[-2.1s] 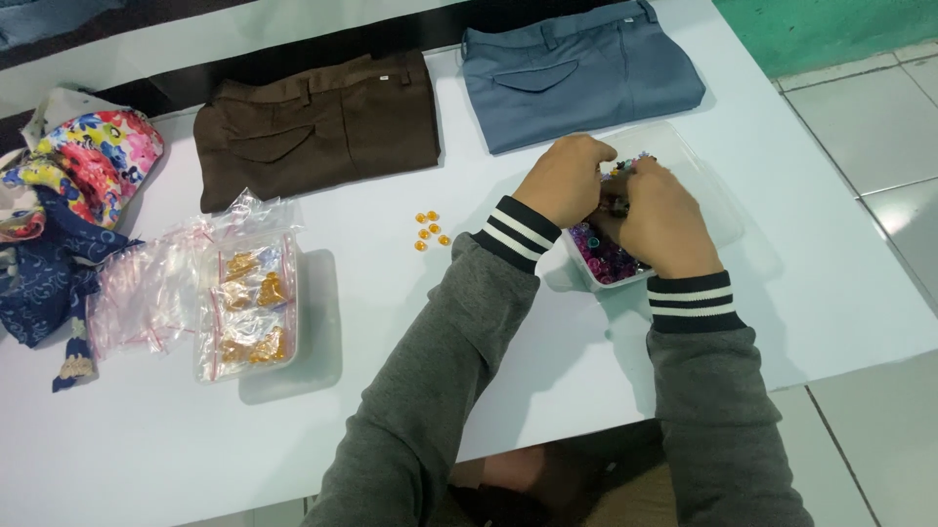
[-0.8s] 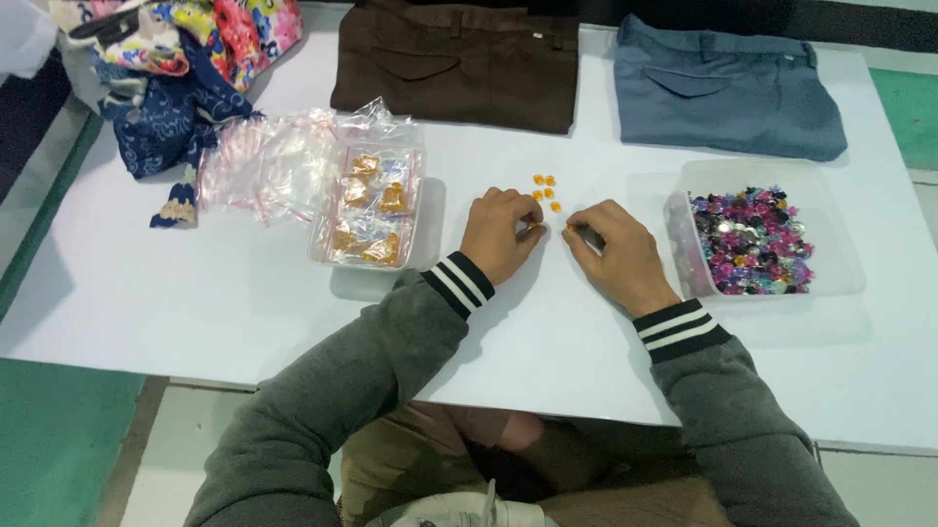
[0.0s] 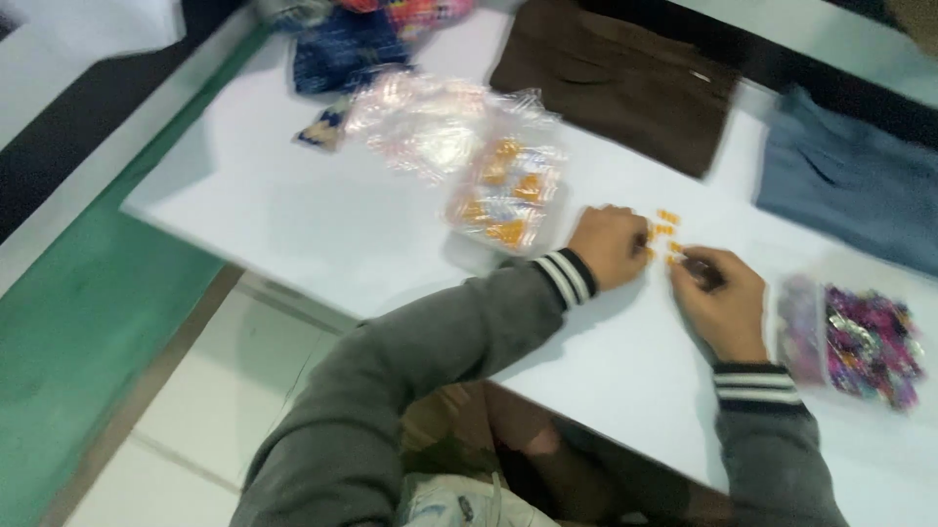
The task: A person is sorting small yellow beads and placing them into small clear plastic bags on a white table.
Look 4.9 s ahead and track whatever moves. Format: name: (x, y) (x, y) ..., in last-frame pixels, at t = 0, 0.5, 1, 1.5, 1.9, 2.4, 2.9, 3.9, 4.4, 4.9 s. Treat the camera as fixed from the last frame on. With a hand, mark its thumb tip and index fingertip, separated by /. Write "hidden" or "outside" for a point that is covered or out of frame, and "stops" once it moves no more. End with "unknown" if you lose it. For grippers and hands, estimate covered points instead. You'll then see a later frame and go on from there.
small clear zip bag: hidden hidden hidden hidden (337, 43) (717, 154) (719, 165) (686, 183) (675, 199) (682, 195)
left hand: (644, 252)/(640, 246) (613, 281)/(615, 269) (438, 326)/(428, 278) (373, 136)/(363, 131) (347, 66)/(360, 72) (710, 165)/(710, 179) (701, 205)/(713, 189) (684, 212)/(689, 215) (683, 218)/(683, 219) (674, 196)/(676, 202)
right hand: (677, 266)/(686, 255) (677, 285)/(683, 290) (555, 337)/(582, 358) (529, 271)/(555, 298) (561, 241)/(575, 273) (714, 202)/(703, 203) (719, 181)/(704, 205) (701, 210)/(687, 214) (704, 207)/(689, 211) (692, 206)/(678, 212)

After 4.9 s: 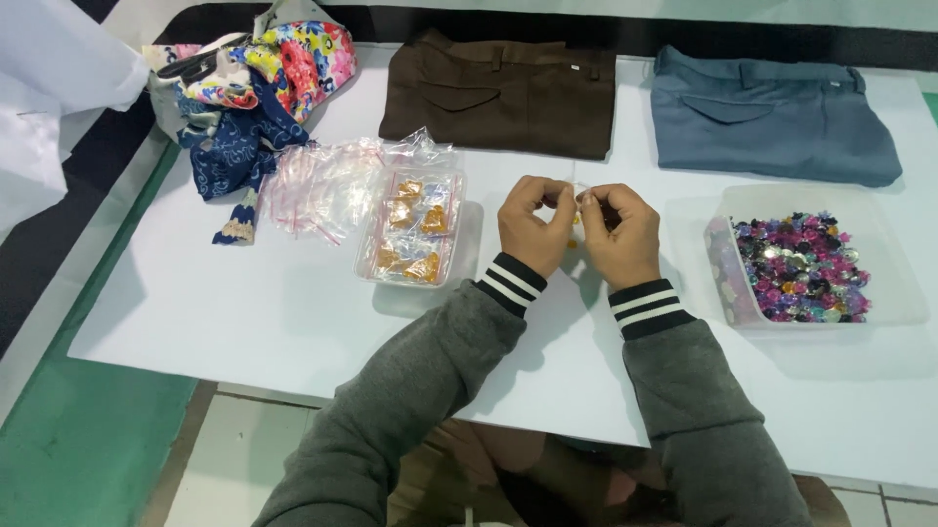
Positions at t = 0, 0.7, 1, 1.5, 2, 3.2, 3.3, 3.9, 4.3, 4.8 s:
small clear zip bag: (575, 187) (576, 196) (575, 199) (575, 193) (575, 217) (581, 215) (581, 216) (572, 208) (552, 193) (548, 190)
left hand: (567, 190)/(570, 196) (577, 206)/(569, 212) (587, 211)/(582, 208) (576, 211)/(590, 186) (590, 231)/(597, 180) (594, 230)/(592, 176) (595, 233)/(593, 176) (584, 219)/(576, 176) (562, 206)/(546, 164) (560, 199)/(544, 162)
right hand: (590, 194)/(580, 203) (593, 202)/(583, 211) (578, 200)/(572, 203) (600, 199)/(588, 201) (590, 205)/(596, 190) (605, 195)/(593, 192) (606, 198)/(595, 196) (613, 185)/(601, 183) (589, 200)/(574, 183) (589, 191)/(579, 175)

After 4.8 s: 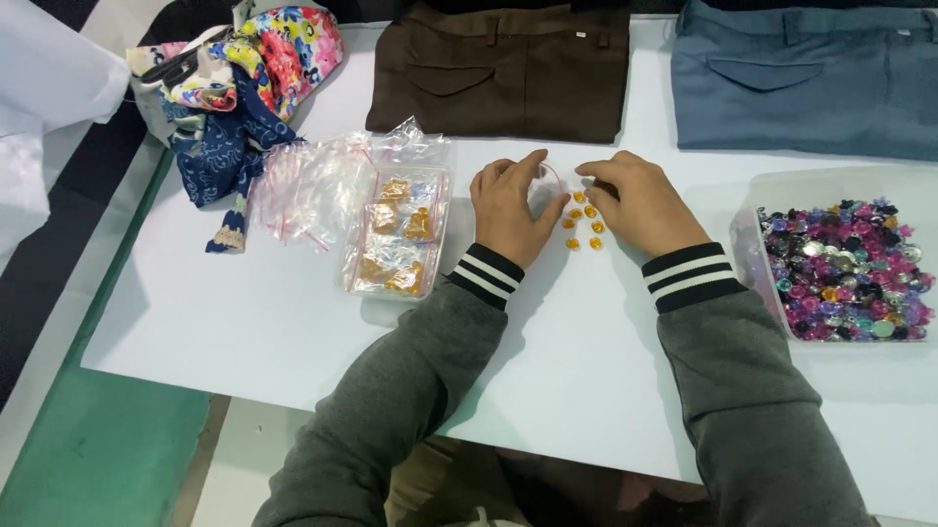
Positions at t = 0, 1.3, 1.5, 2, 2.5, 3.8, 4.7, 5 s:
small clear zip bag: (547, 187) (539, 178) (545, 181) (559, 185) (548, 178) (549, 181) (581, 196) (580, 198)
yellow bead: (591, 211) (591, 211) (593, 199) (601, 165) hidden hidden hidden hidden
left hand: (561, 197)/(542, 156) (557, 186)/(533, 144) (565, 189)/(541, 148) (578, 196)/(558, 151) (569, 188)/(543, 147) (575, 188)/(549, 148) (597, 216)/(588, 166) (600, 217)/(588, 168)
right hand: (592, 188)/(582, 169) (604, 177)/(593, 166) (583, 214)/(578, 197) (600, 171)/(597, 158) (592, 224)/(593, 194) (583, 234)/(581, 232) (596, 181)/(592, 179) (591, 181)/(587, 183)

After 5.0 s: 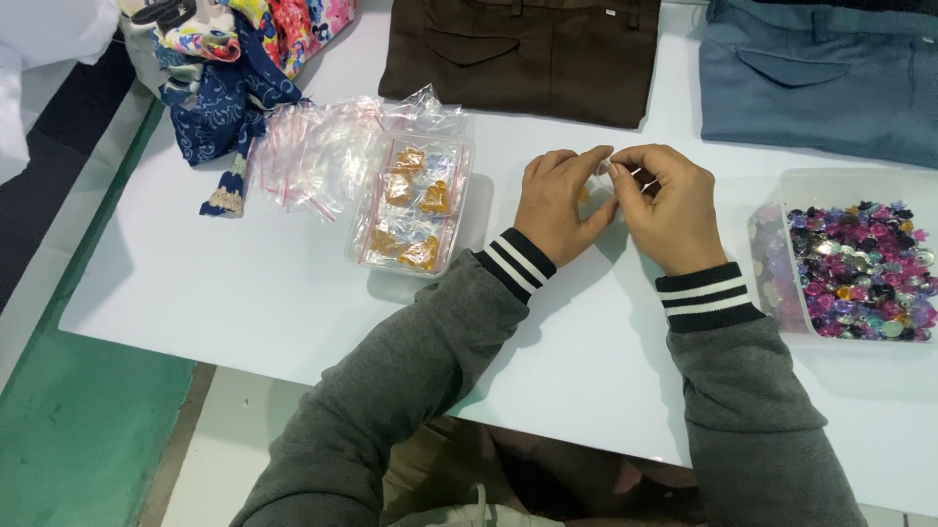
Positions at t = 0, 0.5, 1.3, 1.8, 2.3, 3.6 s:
small clear zip bag: (596, 181) (588, 183) (596, 210) (594, 234) (584, 191) (419, 182)
left hand: (615, 203)/(608, 151) (614, 204)/(604, 140) (601, 207)/(607, 182) (590, 202)/(583, 200) (570, 192)/(585, 158) (387, 158)/(368, 139)
right hand: (614, 163)/(610, 165) (604, 171)/(600, 174) (604, 190)/(603, 203) (594, 181)/(592, 182) (588, 204)/(592, 178) (422, 163)/(424, 164)

